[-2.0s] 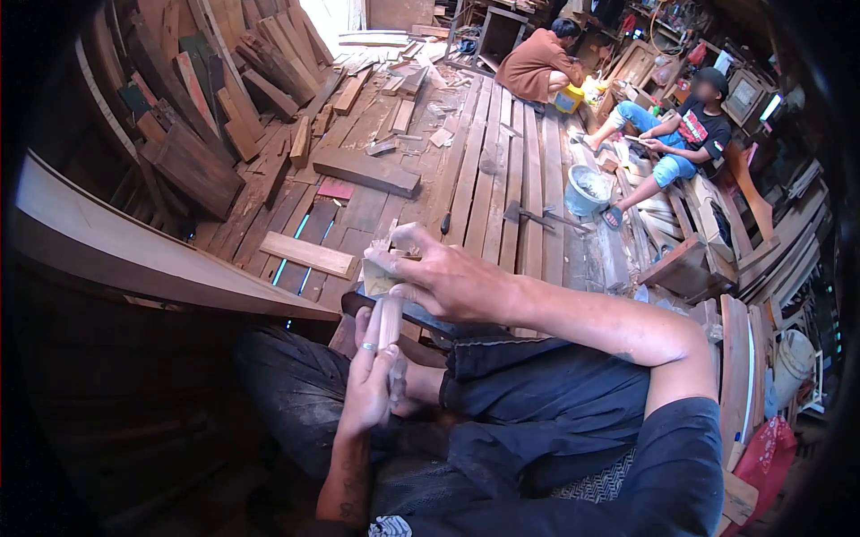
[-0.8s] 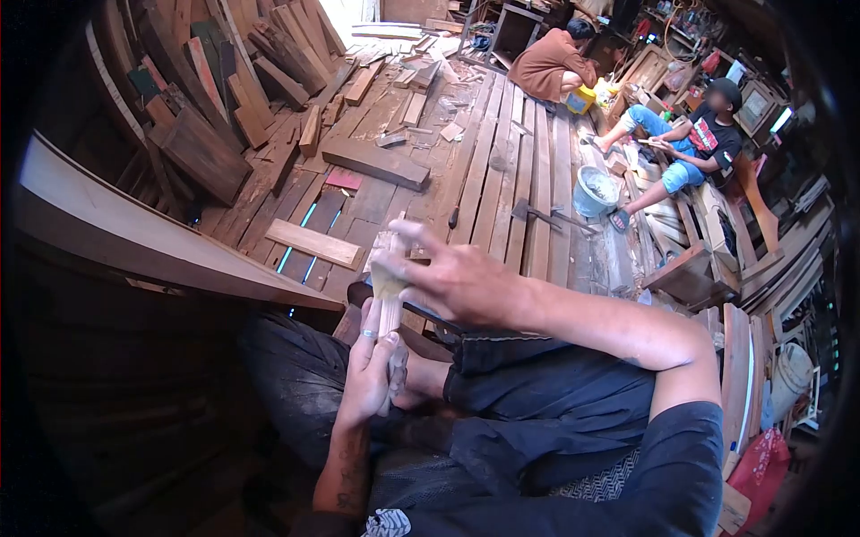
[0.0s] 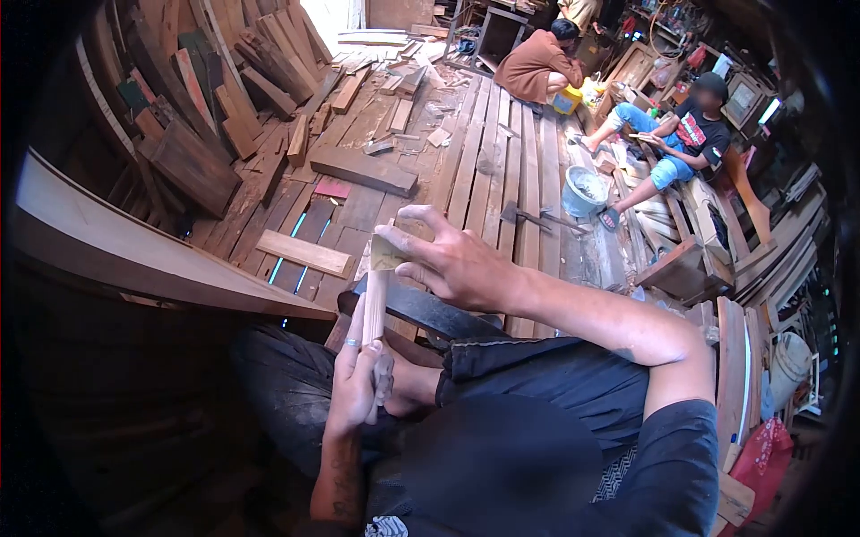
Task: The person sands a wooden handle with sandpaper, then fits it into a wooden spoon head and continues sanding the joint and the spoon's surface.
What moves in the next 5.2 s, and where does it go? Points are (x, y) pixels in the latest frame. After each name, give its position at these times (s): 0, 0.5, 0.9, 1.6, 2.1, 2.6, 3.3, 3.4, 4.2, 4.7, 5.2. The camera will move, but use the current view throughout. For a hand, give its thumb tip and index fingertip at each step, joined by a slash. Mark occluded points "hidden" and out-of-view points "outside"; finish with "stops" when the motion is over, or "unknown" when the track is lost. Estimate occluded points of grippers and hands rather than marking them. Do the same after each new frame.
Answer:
light wooden handle piece: (372, 332) (366, 329) (398, 335) (360, 331) (360, 331) (377, 333) (383, 334) stops
folded sandpaper piece: (386, 252) (389, 246) (376, 262) (385, 256) (381, 259) (376, 262) (370, 271) stops
right hand: (404, 272)/(382, 230) (407, 267)/(386, 222) (394, 280)/(368, 239) (402, 276)/(379, 230) (400, 279)/(373, 235) (395, 279)/(367, 234) (390, 289)/(363, 246) (391, 282)/(365, 239) stops

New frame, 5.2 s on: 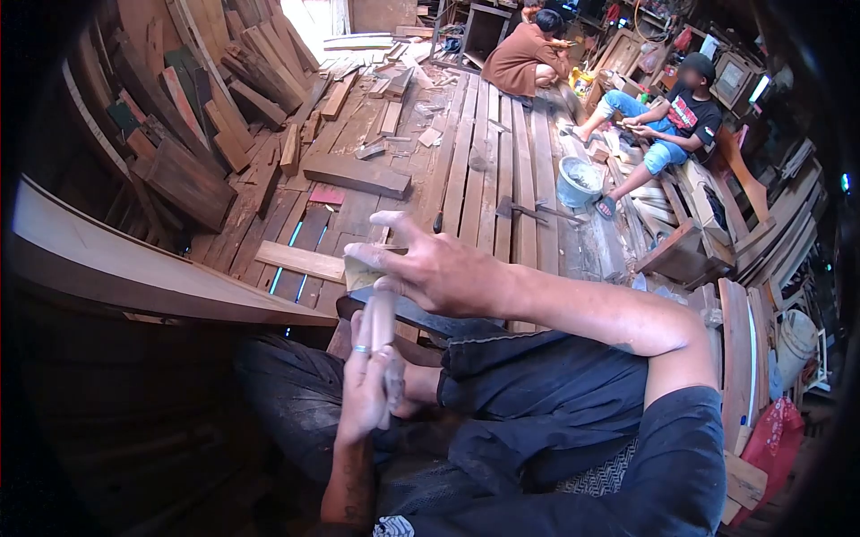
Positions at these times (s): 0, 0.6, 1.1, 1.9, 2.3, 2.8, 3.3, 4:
folded sandpaper piece: (359, 273) (358, 277) (365, 271) (371, 259) (360, 274) (359, 280) (368, 272) (360, 283)

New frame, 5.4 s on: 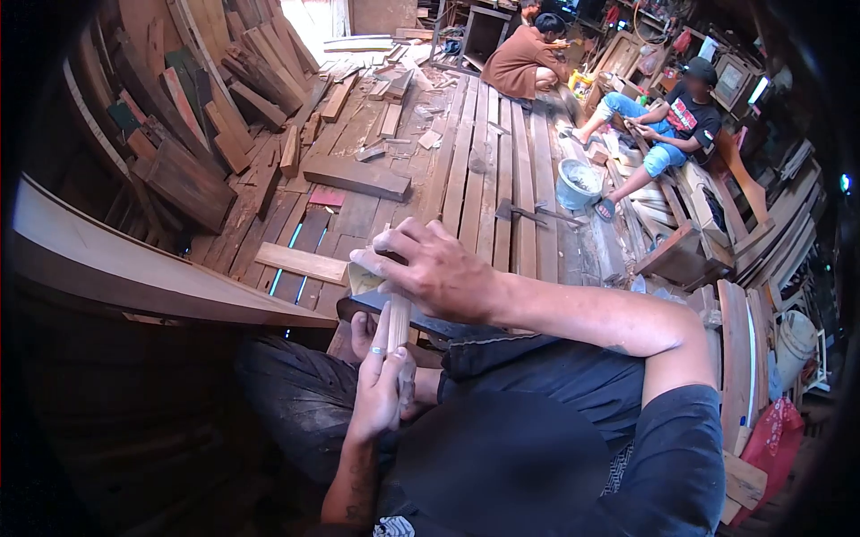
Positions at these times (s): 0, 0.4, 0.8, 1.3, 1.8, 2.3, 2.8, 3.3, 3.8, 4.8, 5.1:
light wooden handle piece: (398, 337) (372, 331) (388, 335) (379, 331) (372, 260) (401, 315) (419, 307) (414, 314) (424, 301) (420, 313) (417, 312)
folded sandpaper piece: (363, 278) (375, 263) (367, 266) (373, 262) (412, 135) (383, 288) (422, 211) (423, 239) (426, 237) (402, 250) (406, 249)
left hand: (392, 349)/(380, 310) (379, 344)/(367, 305) (390, 347)/(375, 308) (380, 347)/(368, 307) (365, 264)/(368, 235) (406, 302)/(399, 267) (427, 299)/(415, 266) (428, 300)/(410, 262) (420, 296)/(418, 264) (405, 296)/(409, 267) (408, 297)/(411, 269)
right hand: (391, 286)/(360, 252) (398, 276)/(366, 241) (391, 280)/(362, 243) (395, 276)/(367, 239) (443, 154)/(409, 109) (406, 293)/(378, 257) (434, 232)/(416, 194) (433, 258)/(420, 219) (437, 256)/(416, 216) (421, 262)/(396, 224) (423, 266)/(392, 227)

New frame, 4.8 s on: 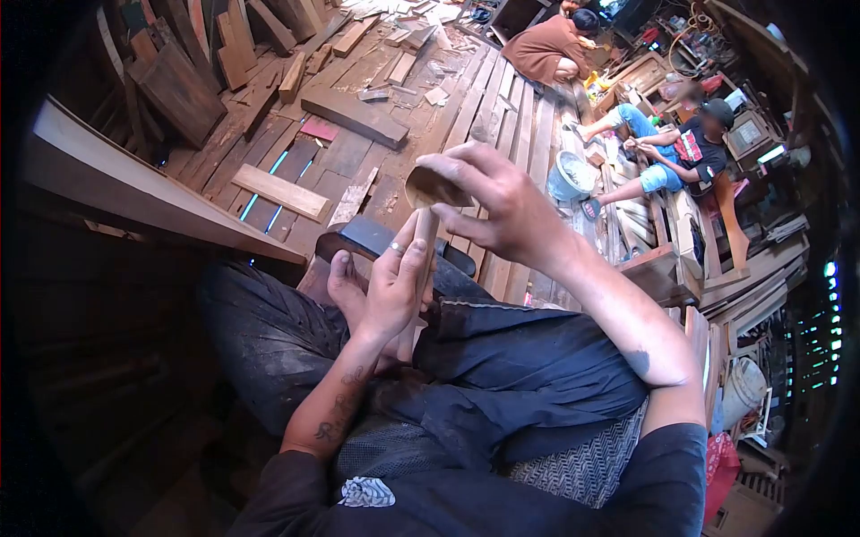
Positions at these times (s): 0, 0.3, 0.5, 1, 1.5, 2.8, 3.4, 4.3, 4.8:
light wooden handle piece: (422, 262) (418, 260) (412, 250) (410, 247) (409, 248) (405, 248) (403, 247) (401, 243) (415, 249)
folded sandpaper piece: (430, 188) (434, 188) (442, 181) (450, 177) (444, 176) (432, 178) (434, 177) (442, 177) (435, 183)
left hand: (412, 240)/(418, 210) (415, 241)/(420, 213) (411, 238)/(414, 206) (411, 240)/(411, 207) (420, 247)/(406, 209) (410, 243)/(399, 207) (404, 240)/(400, 206) (423, 247)/(397, 198) (436, 260)/(412, 211)

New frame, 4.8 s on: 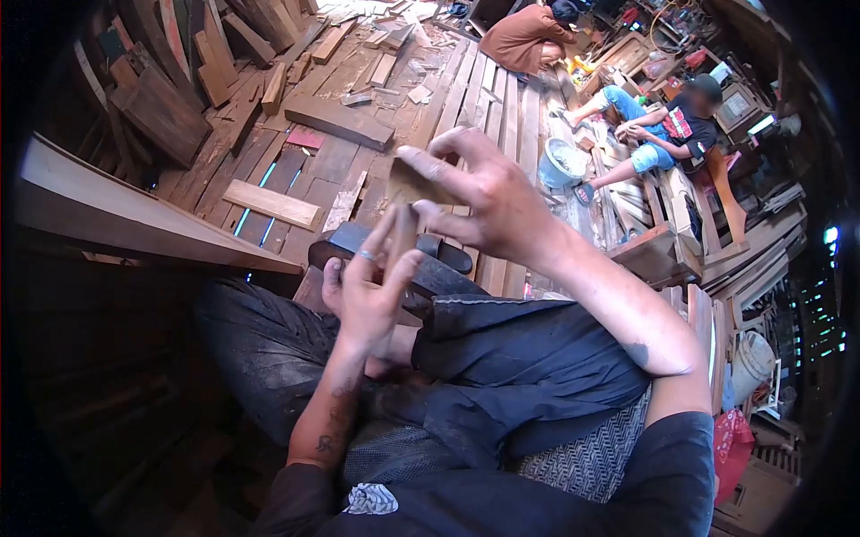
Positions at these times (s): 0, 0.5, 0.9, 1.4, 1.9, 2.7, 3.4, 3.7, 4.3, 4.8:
folded sandpaper piece: (411, 184) (409, 187) (421, 184) (423, 185) (408, 195) (393, 194) (413, 176) stops
left hand: (422, 260)/(395, 213) (426, 264)/(402, 213) (410, 249)/(385, 204) (407, 253)/(382, 211) (409, 255)/(388, 217) (392, 248)/(392, 212) (388, 248)/(386, 212) (390, 246)/(390, 212) (379, 243)/(384, 210) (379, 242)/(386, 214)

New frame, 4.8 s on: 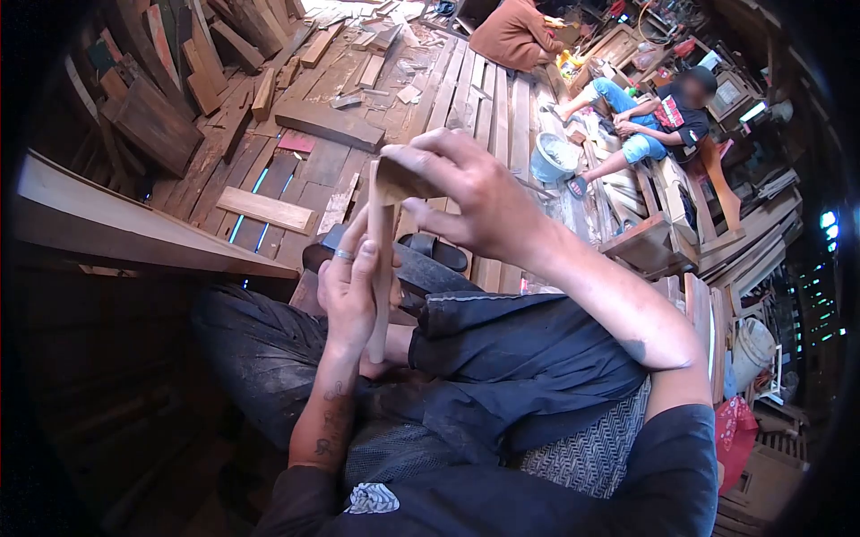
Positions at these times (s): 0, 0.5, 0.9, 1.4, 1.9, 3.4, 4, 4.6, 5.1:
folded sandpaper piece: (399, 181) (377, 198) (395, 185) (401, 176) (391, 184) (398, 176) (390, 184) (377, 192) (392, 184)
right hand: (414, 204)/(392, 149) (403, 214)/(374, 162) (406, 213)/(380, 158) (412, 203)/(390, 148) (409, 205)/(382, 152) (414, 198)/(392, 150) (410, 206)/(383, 155) (401, 210)/(375, 159) (407, 207)/(387, 158)

